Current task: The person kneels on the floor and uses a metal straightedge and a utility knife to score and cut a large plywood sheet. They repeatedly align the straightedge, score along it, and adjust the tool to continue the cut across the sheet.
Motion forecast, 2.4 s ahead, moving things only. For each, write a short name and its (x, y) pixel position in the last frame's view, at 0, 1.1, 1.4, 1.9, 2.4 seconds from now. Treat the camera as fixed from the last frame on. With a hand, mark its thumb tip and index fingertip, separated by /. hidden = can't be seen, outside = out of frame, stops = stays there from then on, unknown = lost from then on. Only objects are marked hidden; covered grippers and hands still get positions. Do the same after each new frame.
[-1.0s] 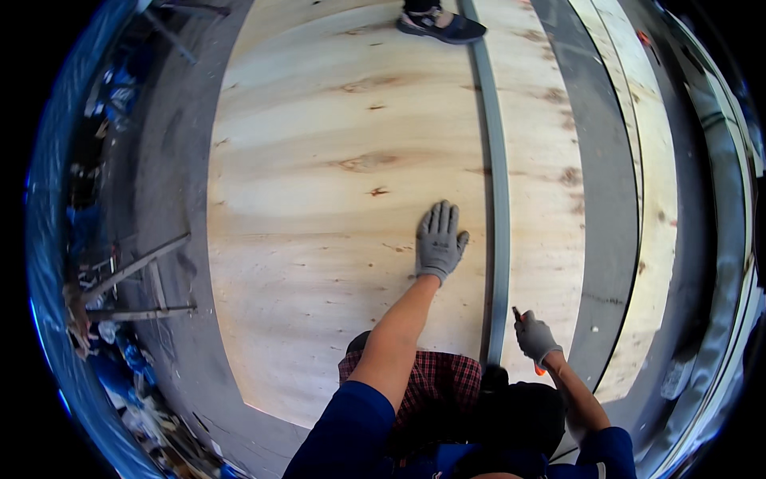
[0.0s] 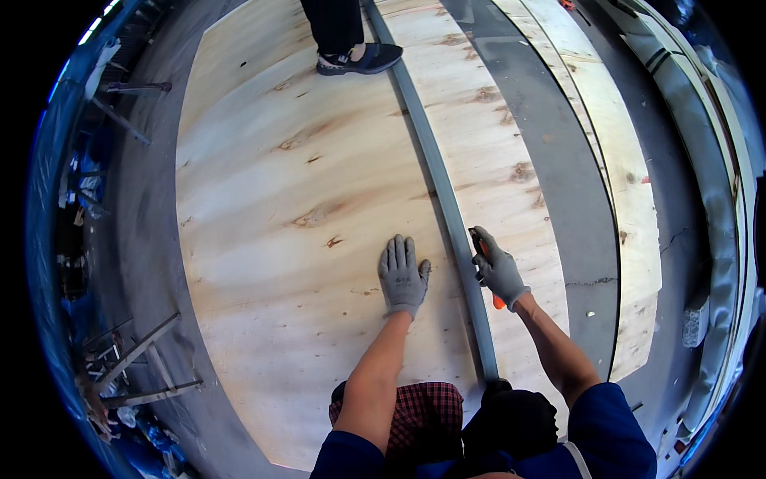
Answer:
orange utility knife: (485, 268) (453, 176) (463, 174) (451, 149) (458, 163)
right hand: (479, 259)/(477, 228) (447, 160)/(452, 162) (447, 162)/(450, 164) (446, 147)/(450, 154) (444, 151)/(448, 146)

